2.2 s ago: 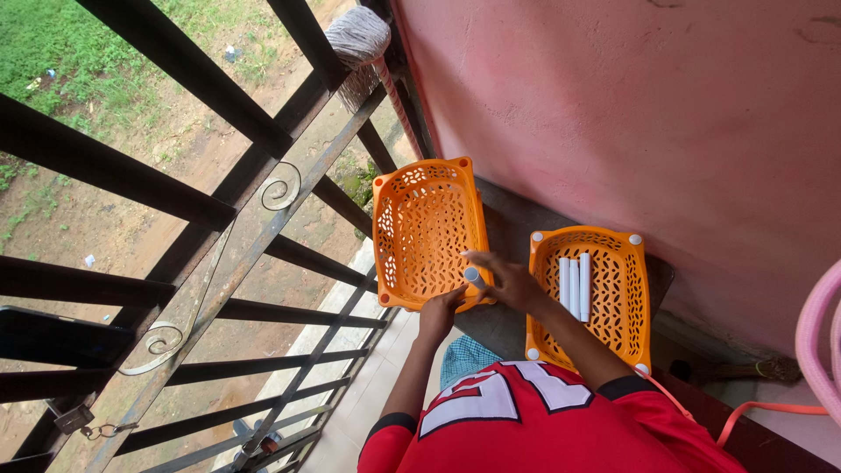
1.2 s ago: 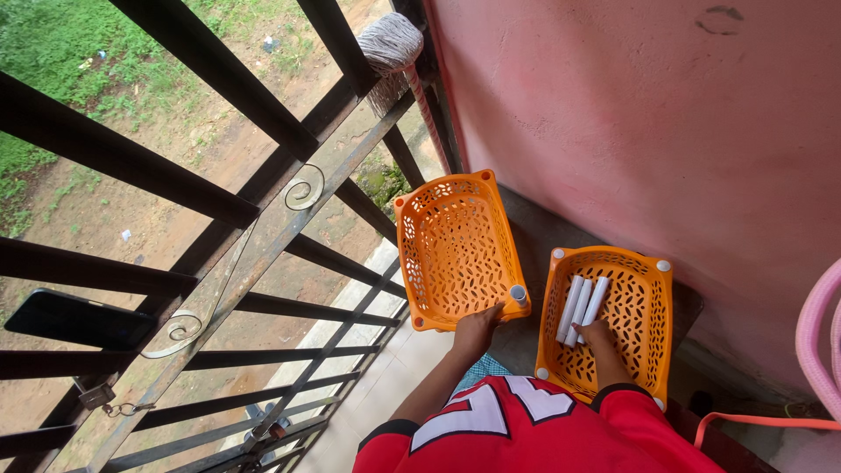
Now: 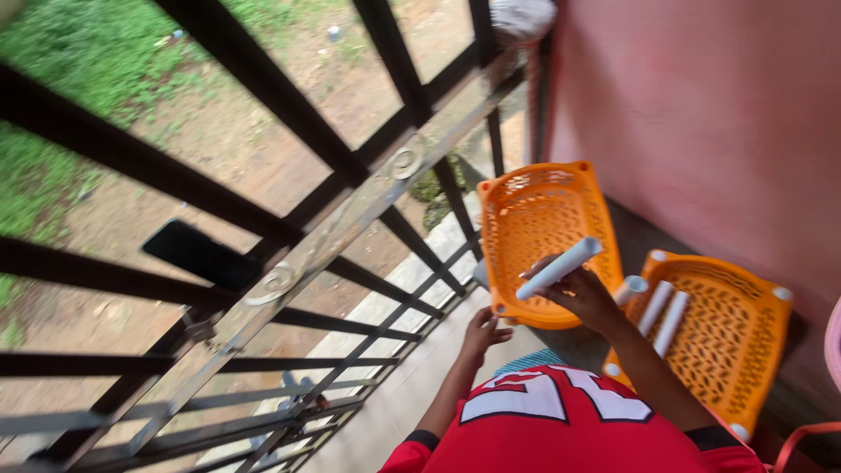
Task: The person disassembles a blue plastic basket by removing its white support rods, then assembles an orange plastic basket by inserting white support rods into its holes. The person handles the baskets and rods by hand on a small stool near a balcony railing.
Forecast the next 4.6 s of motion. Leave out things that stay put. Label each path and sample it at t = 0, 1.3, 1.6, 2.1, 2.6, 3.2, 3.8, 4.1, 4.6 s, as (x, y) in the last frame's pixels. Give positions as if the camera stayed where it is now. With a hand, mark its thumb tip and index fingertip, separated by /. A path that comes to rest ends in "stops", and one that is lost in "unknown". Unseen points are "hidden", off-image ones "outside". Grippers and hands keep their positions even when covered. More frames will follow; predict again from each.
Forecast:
white support rod: (628, 290) (636, 296) (633, 310) (633, 311) (635, 316) (631, 308) (631, 315) (630, 307) (601, 331)
white support rod: (559, 268) (469, 315) (472, 310) (471, 307) (473, 317) (474, 316) (490, 306) (491, 305) (470, 276)
left hand: (496, 311)/(500, 302) (497, 320)/(497, 297) (498, 321)/(496, 295) (507, 324)/(494, 298) (509, 332)/(489, 298) (506, 328)/(488, 303) (506, 328)/(497, 314) (510, 316)/(497, 300) (488, 285)/(484, 272)
right hand: (538, 293)/(534, 275) (484, 315)/(475, 294) (478, 314)/(488, 291) (482, 308)/(481, 290) (482, 320)/(476, 300) (479, 323)/(470, 299) (474, 320)/(486, 285) (605, 286)/(627, 258) (604, 340)/(589, 318)

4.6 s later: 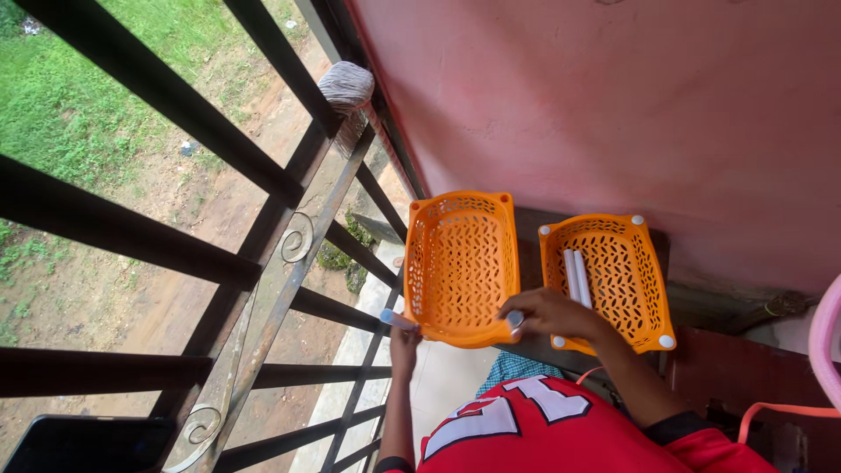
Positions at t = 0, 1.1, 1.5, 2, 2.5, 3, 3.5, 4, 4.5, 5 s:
orange plastic basket: (461, 268) (469, 278) (460, 278) (458, 276) (451, 272) (447, 268) (442, 261) (447, 271) stops
white support rod: (514, 321) (467, 371) (423, 367) (402, 356) (388, 345) (389, 340) stops
white support rod: (398, 321) (374, 305) (359, 277) (359, 261) (357, 249) stops
white support rod: (582, 279) (582, 279) (571, 288) (572, 287) (559, 229) (539, 253) (534, 263) (531, 260) (526, 266) (527, 265)
left hand: (419, 321)/(412, 310) (455, 344)/(428, 335) (418, 335)/(401, 321) (405, 331)/(378, 310) (399, 319)/(374, 294) (347, 320)/(361, 307) (411, 296)/(409, 284) (483, 317)/(472, 297) (485, 314)/(478, 303) (485, 313)/(478, 303)
right hand: (519, 327)/(500, 313) (569, 284)/(589, 279) (551, 297)/(572, 306) (554, 296)/(559, 291) (552, 248)/(544, 229) (553, 259)/(543, 242) (535, 260)/(534, 246) (534, 261)/(520, 243) (526, 269)/(516, 256) (527, 269)/(512, 250)

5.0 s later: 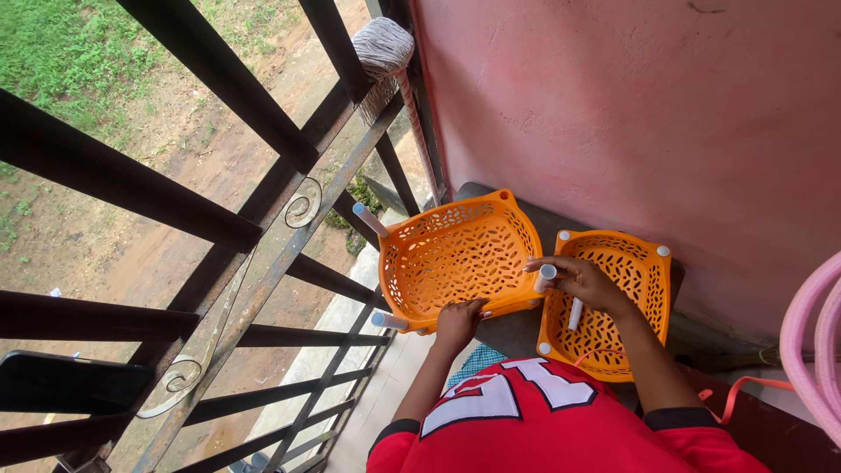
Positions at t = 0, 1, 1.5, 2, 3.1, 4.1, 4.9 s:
white support rod: (389, 321) (389, 321) (389, 321) (389, 321) (389, 321) (389, 321) (387, 299)
white support rod: (369, 219) (369, 219) (369, 219) (369, 219) (369, 219) (369, 219) (401, 203)
white support rod: (545, 277) (542, 279) (542, 276) (542, 278) (548, 270) (516, 317) (510, 333)
left hand: (489, 313)/(483, 301) (487, 316)/(483, 304) (488, 315)/(484, 302) (489, 316)/(485, 301) (495, 309)/(492, 294) (447, 321)/(463, 312) (526, 344)/(522, 325)
right hand: (546, 282)/(533, 259) (540, 287)/(541, 267) (536, 283)/(543, 263) (538, 285)/(543, 266) (544, 278)/(545, 260) (594, 262)/(604, 263) (539, 320)/(540, 320)

